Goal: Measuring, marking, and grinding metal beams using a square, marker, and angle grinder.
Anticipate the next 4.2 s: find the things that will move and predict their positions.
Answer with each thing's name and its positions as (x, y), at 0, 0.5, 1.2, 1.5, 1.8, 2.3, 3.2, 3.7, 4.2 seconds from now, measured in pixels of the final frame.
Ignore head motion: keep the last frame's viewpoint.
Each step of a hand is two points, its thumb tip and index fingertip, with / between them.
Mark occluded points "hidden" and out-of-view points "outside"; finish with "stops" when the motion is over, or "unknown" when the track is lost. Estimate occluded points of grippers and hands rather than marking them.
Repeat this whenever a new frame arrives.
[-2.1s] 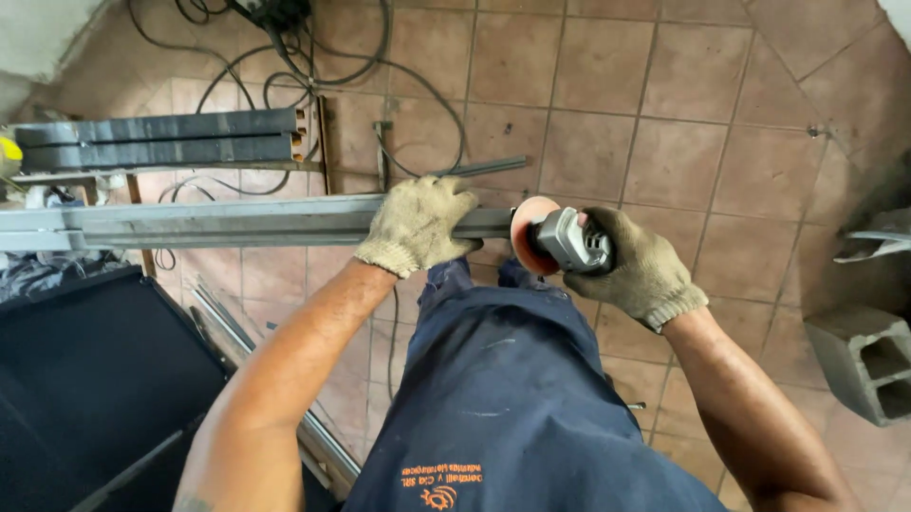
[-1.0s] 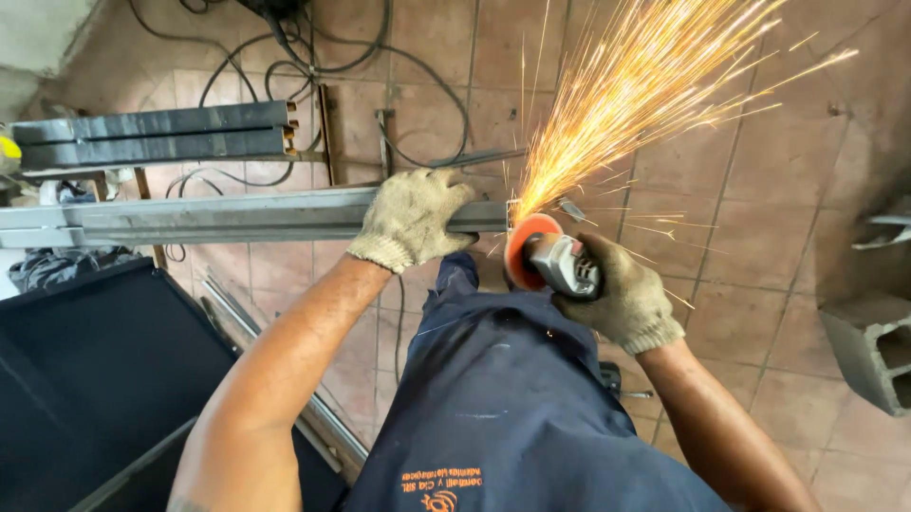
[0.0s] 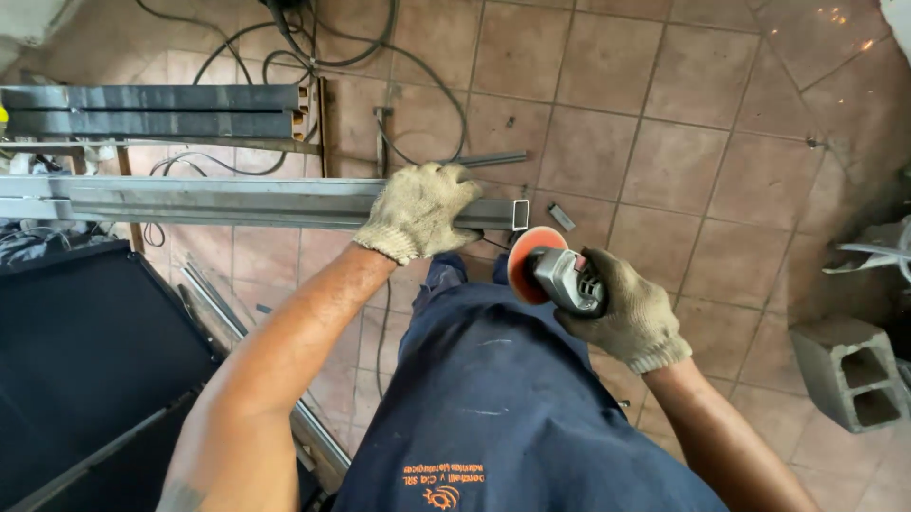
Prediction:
angle grinder: (561, 276) (578, 259) (571, 264) (557, 259) (581, 227) (555, 264) (556, 264) (555, 239) (568, 276)
right hand: (555, 320)/(582, 254) (570, 299)/(607, 242) (564, 301)/(595, 241) (556, 293)/(578, 233) (578, 268)/(605, 215) (553, 308)/(578, 246) (546, 308)/(580, 256) (552, 282)/(575, 211) (566, 322)/(590, 252)

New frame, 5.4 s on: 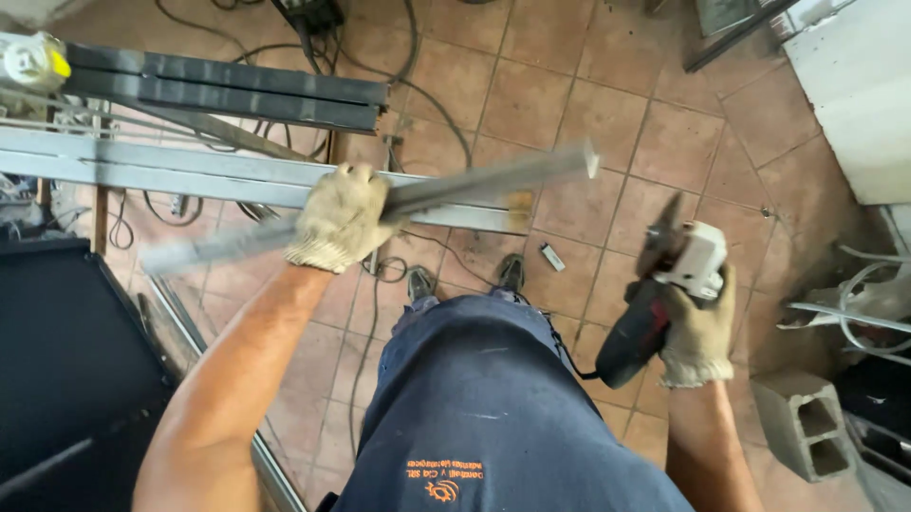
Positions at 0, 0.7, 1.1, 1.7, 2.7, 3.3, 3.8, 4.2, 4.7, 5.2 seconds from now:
angle grinder: (660, 293) (634, 337) (644, 249) (694, 257) (671, 297) (652, 350) (646, 314) (634, 300) (636, 285) (634, 283)
gray rectangular steel tube: (367, 210) (328, 175) (349, 185) (383, 209) (428, 202) (427, 195) (438, 204) (447, 182) (439, 174) (439, 175)
left hand: (396, 226)/(375, 202) (289, 150)/(305, 163) (324, 157)/(332, 176) (502, 235)/(504, 208) (606, 205)/(607, 181) (612, 194)/(626, 180) (558, 223)/(566, 205) (572, 209)/(567, 202) (547, 208)/(588, 191) (546, 211)/(591, 190)
right hand: (643, 272)/(696, 239) (655, 340)/(659, 308) (689, 235)/(657, 221) (730, 229)/(699, 229) (691, 271)/(680, 280) (704, 337)/(647, 327) (687, 314)/(624, 307) (682, 283)/(624, 283) (680, 260)/(625, 265) (675, 259)/(625, 265)

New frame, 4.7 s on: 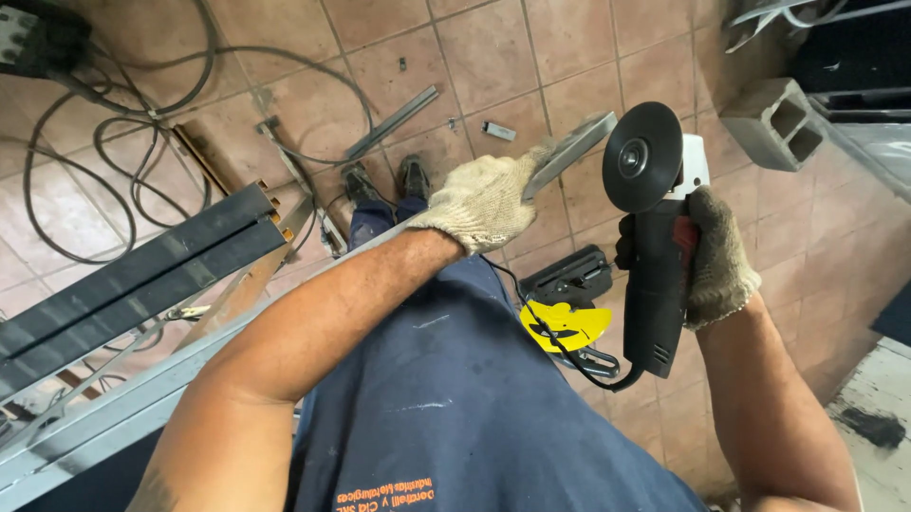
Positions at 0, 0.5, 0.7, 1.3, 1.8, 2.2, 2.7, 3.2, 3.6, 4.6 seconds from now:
angle grinder: (658, 235) (655, 235) (655, 235) (655, 231) (654, 233) (654, 231) (657, 223) (654, 227) (653, 219) (681, 212)
left hand: (525, 205)/(550, 150) (524, 207)/(553, 147) (525, 207)/(553, 145) (525, 207)/(547, 154) (524, 203)/(550, 149) (527, 203)/(547, 155) (536, 203)/(536, 165) (529, 204)/(540, 164) stops
right hand: (693, 192)/(632, 212) (688, 194)/(632, 213) (687, 193)/(632, 211) (694, 185)/(634, 212) (690, 189)/(629, 211) (689, 183)/(630, 209) (684, 178)/(632, 195) (690, 177)/(634, 200) (690, 174)/(627, 196) (727, 157)/(654, 185)

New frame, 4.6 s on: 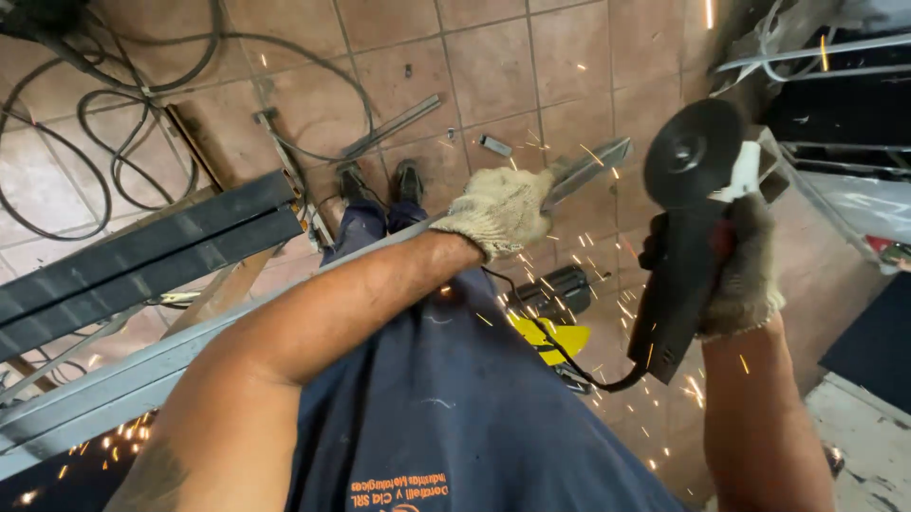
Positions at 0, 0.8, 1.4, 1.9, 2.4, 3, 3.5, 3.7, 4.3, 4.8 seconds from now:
angle grinder: (690, 239) (768, 195) (773, 201) (765, 177) (763, 173) (771, 184) (769, 177) (768, 172) (768, 178) (770, 187)
gray rectangular steel tube: (399, 240) (412, 270) (415, 267) (449, 227) stops
left hand: (546, 218)/(559, 178) (555, 215)/(567, 193) (527, 201)/(535, 181) (566, 190)/(528, 185) stops
right hand: (738, 193)/(667, 212) (814, 163)/(733, 176) (775, 170)/(727, 159) (756, 143)/(717, 164) (752, 142)/(712, 154) (756, 156)/(725, 158) (749, 149)/(714, 154) (747, 145)/(713, 156) (748, 151)/(720, 160) (756, 164)/(715, 161)

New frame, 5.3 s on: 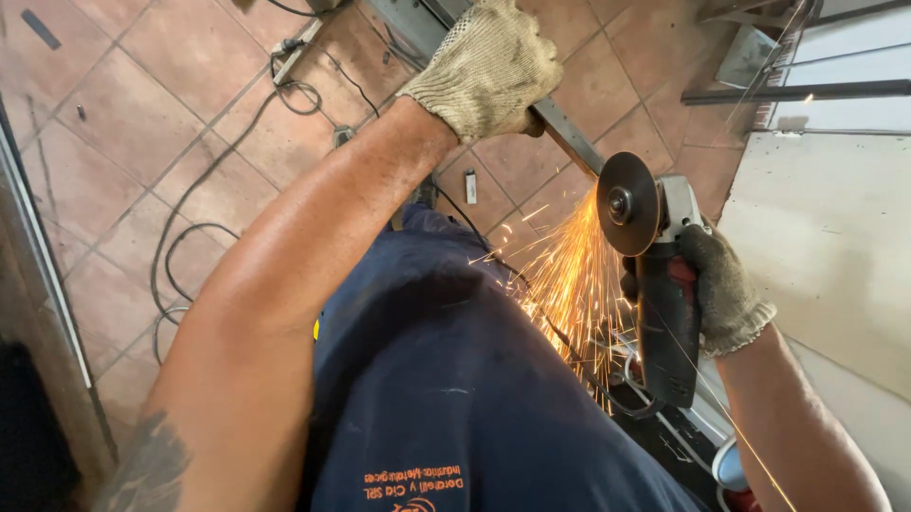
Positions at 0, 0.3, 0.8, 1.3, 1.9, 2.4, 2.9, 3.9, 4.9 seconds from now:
angle grinder: (660, 274) (662, 272) (661, 273) (658, 270) (656, 262) (656, 262) (656, 260) (634, 287) (539, 229)
gray rectangular steel tube: (450, 14) (449, 15) (454, 15) (458, 21) (459, 21) (455, 20) (460, 17) outside (457, 24)
left hand: (541, 131)/(522, 80) (533, 111)/(519, 87) (545, 127)/(525, 81) (550, 125)/(522, 77) (546, 116)/(523, 84) (523, 74)/(509, 97) (527, 67)/(515, 88) (538, 126)/(552, 80) (542, 133)/(541, 101)
right hand: (684, 233)/(649, 224) (687, 234)/(655, 223) (687, 235)/(654, 216) (680, 233)/(648, 218) (677, 224)/(643, 219) (662, 224)/(642, 213) (671, 218)/(644, 211) (644, 274)/(666, 269) (502, 229)/(544, 255)

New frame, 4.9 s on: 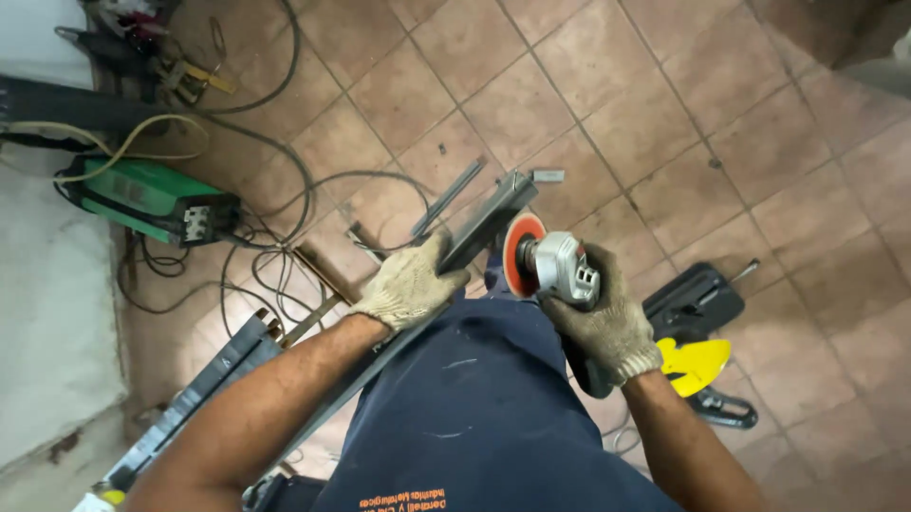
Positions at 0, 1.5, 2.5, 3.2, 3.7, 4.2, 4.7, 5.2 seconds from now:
angle grinder: (558, 273) (543, 266) (539, 263) (542, 265) (542, 269) (530, 255) (530, 258) (580, 299)
gray rectangular steel tube: (391, 348) (371, 359) (367, 364) (367, 361) (366, 364) (365, 364) (361, 365) (370, 356)
right hand: (547, 322)/(589, 261) (526, 296)/(571, 245) (521, 289)/(568, 237) (525, 289)/(567, 237) (525, 290)/(569, 237) (515, 283)/(561, 234) (513, 286)/(560, 235) (558, 321)/(606, 274)

